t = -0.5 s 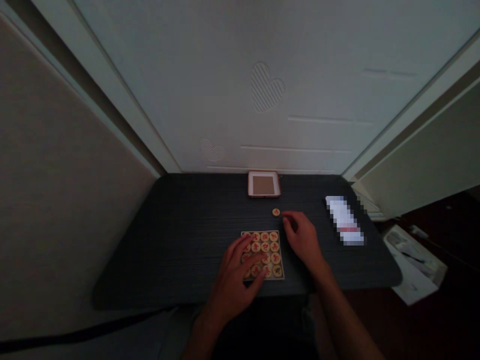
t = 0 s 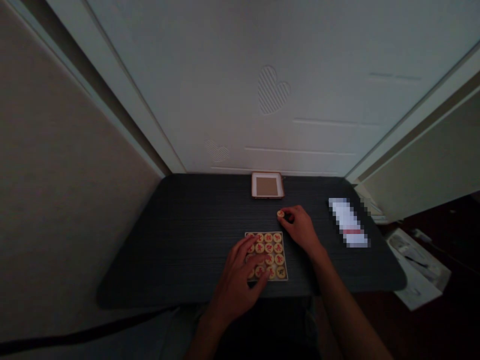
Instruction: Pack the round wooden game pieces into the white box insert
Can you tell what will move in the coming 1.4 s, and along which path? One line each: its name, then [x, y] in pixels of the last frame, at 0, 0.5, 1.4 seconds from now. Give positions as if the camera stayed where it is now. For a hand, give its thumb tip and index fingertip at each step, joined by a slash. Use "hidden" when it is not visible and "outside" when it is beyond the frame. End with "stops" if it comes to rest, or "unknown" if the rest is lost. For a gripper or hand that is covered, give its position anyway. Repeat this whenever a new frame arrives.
round wooden game piece: [281, 214] [292, 234] [292, 254]
left hand: [263, 270]/[269, 257] [271, 263]/[278, 247] [269, 265]/[276, 253]
right hand: [280, 215]/[280, 211] [292, 238]/[290, 230] [295, 255]/[292, 249]

